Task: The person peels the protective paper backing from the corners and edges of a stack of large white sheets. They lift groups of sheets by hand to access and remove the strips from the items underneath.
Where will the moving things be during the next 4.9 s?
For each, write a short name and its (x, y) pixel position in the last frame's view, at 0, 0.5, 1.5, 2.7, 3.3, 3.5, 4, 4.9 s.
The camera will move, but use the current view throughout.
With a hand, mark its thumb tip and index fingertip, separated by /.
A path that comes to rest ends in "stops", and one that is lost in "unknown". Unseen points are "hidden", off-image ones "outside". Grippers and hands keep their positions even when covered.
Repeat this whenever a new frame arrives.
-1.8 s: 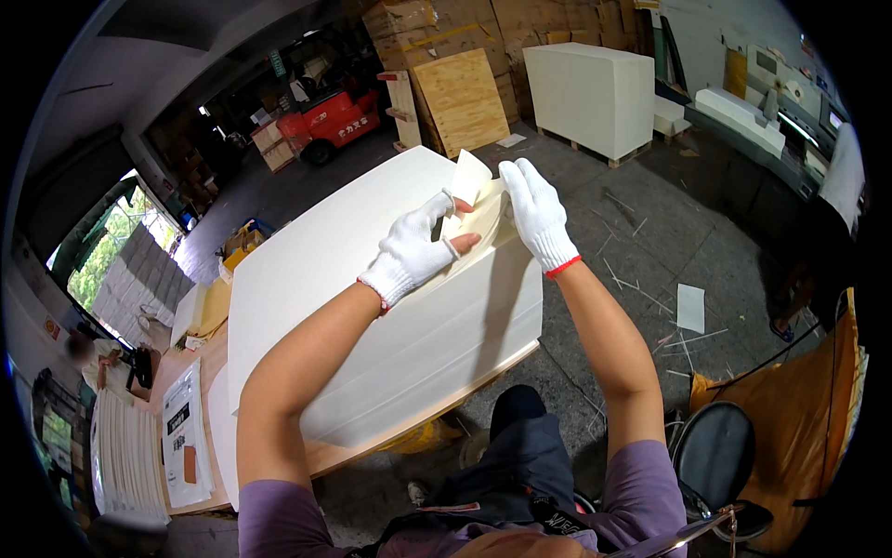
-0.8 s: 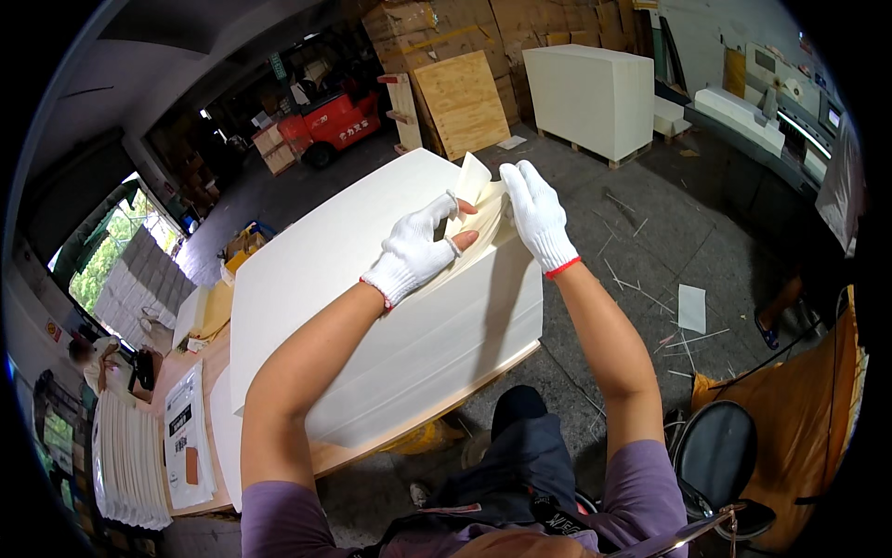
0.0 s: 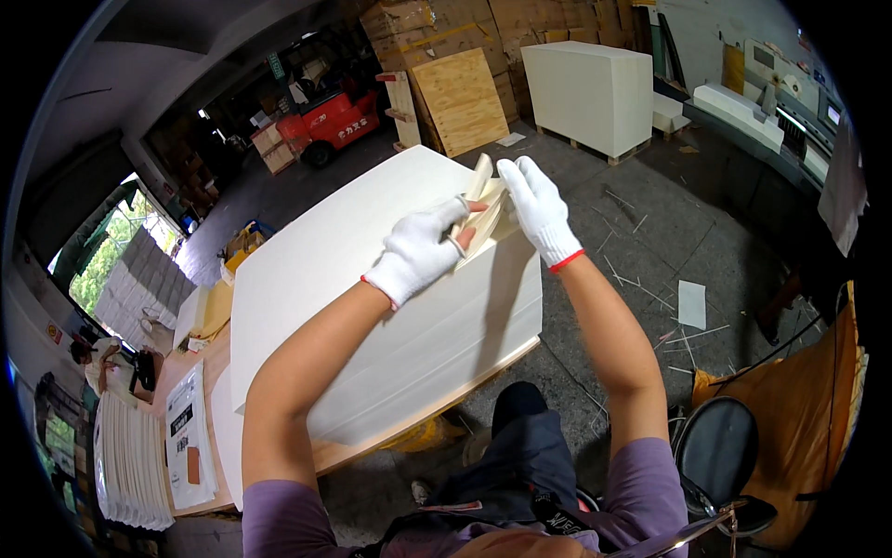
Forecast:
right hand: (505, 163)/(511, 184) (502, 209)/(529, 207) (501, 168)/(509, 192) (502, 170)/(509, 192) (500, 194)/(518, 195) (505, 179)/(514, 207) (524, 172)/(529, 194) (499, 174)/(508, 206)

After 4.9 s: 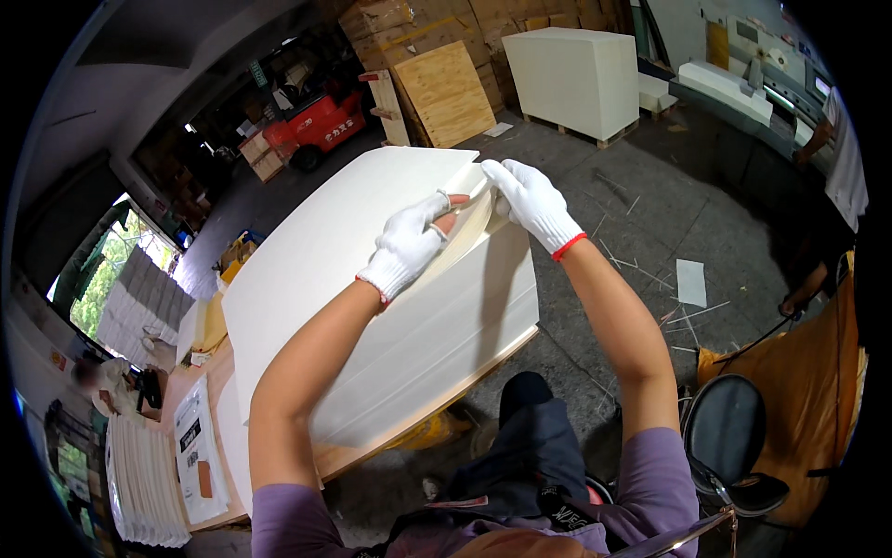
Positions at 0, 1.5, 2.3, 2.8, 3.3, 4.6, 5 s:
batch of large white sheets: (339, 247) (340, 247) (333, 261) (316, 276) (333, 369) (248, 442) (253, 439)
left hand: (457, 225)/(460, 200) (463, 232)/(472, 210) (467, 326)/(473, 280) (382, 380)/(378, 368) (282, 410)/(316, 385) (274, 485)/(273, 483) (281, 483)/(280, 481)
right hand: (485, 165)/(498, 197) (494, 171)/(502, 193) (436, 226)/(432, 233) (391, 257)/(395, 263) (552, 307)/(543, 310) (288, 443)/(304, 439) (298, 438)/(309, 436)

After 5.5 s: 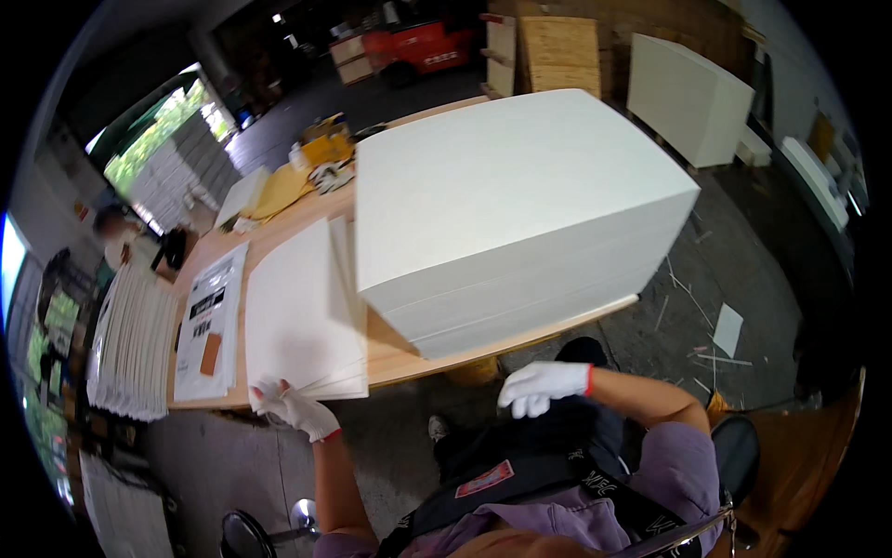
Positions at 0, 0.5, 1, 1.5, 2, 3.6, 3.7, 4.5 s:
batch of large white sheets: hidden hidden (524, 154) (532, 147) (537, 145) (539, 149) stops
left hand: (279, 376)/(262, 373) (605, 173)/(610, 147) (615, 174)/(613, 155) (634, 185)/(630, 153) (633, 166)/(630, 147) (638, 186)/(635, 170) (639, 187)/(636, 170) (631, 190)/(637, 166)
right hand: (509, 393)/(506, 403) (691, 169)/(696, 182) (669, 135)/(671, 156) (677, 133)/(665, 156) (678, 133)/(667, 157) (676, 135)/(667, 159) (676, 135)/(666, 159) (663, 178)/(675, 195)

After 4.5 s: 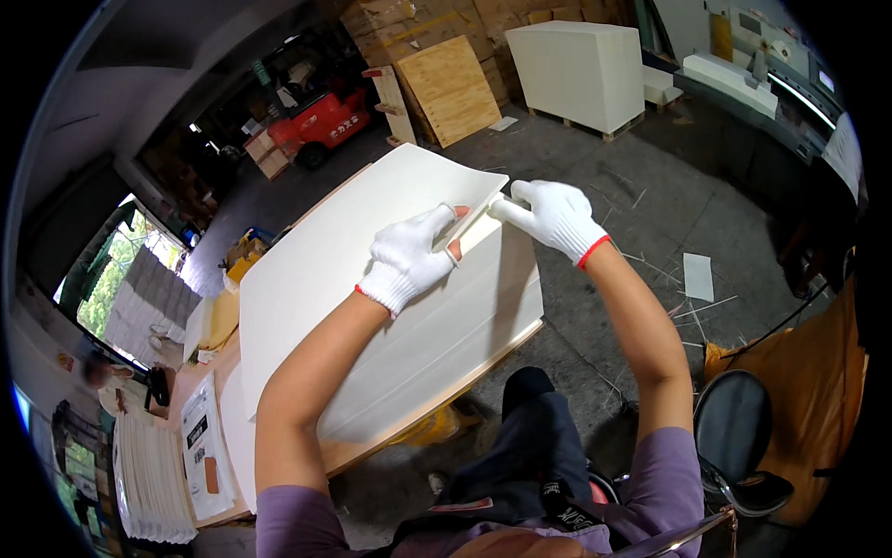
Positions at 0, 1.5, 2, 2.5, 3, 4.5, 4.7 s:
left hand: (455, 242)/(460, 210) (461, 222)/(459, 192) (461, 226)/(462, 205) (468, 233)/(468, 207) (467, 232)/(472, 212) (464, 226)/(463, 202) (471, 234)/(466, 207)
right hand: (495, 207)/(528, 211) (490, 162)/(501, 187) stops

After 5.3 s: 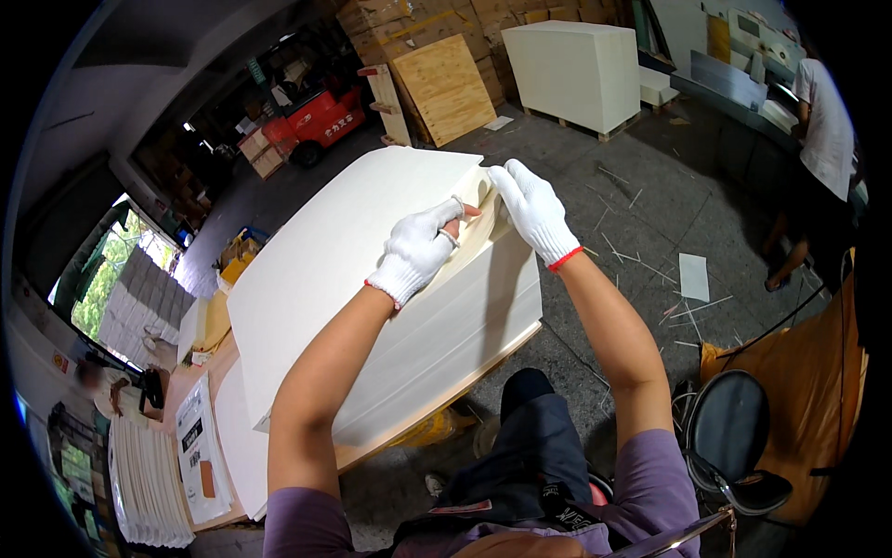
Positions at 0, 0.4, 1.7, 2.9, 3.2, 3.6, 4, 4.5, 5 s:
batch of large white sheets: (343, 248) (343, 249) (347, 248) (340, 326) (357, 362) (297, 401) (197, 423) (262, 433) (242, 438)
left hand: (464, 233)/(464, 215) (472, 233)/(471, 214) (470, 235)/(481, 208) (362, 402)/(366, 375) (282, 405)/(315, 393) (269, 474)/(274, 460) (225, 504)/(222, 487) (287, 476)/(289, 471) (239, 485)/(219, 481)
right hand: (495, 169)/(507, 189) (497, 169)/(508, 190) (495, 172)/(507, 193) (494, 276)/(487, 270) (569, 287)/(552, 282) (474, 253)/(457, 240) (239, 470)/(240, 439) (303, 434)/(314, 431) (382, 474)/(385, 478)

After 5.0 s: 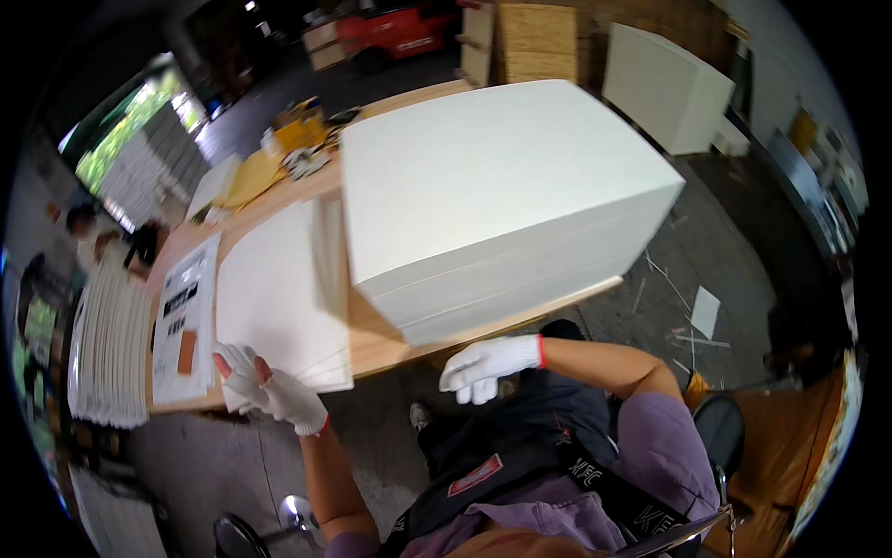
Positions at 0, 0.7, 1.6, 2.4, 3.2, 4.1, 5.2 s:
tall stack of white sheets: (488, 206) (499, 229) (547, 191) (521, 188) (532, 176) (546, 171) (547, 172)
left hand: (255, 366)/(225, 358) (363, 325)/(362, 313) (453, 300)/(445, 268) (586, 197)/(584, 163) (596, 154)/(605, 140) (609, 158)/(608, 135) (614, 154)/(615, 143)
right hand: (450, 381)/(443, 387) (649, 241)/(635, 234) (682, 195)/(663, 185) (642, 209)/(626, 209) (637, 111)/(634, 138) (648, 119)/(640, 140) (648, 119)/(640, 143)

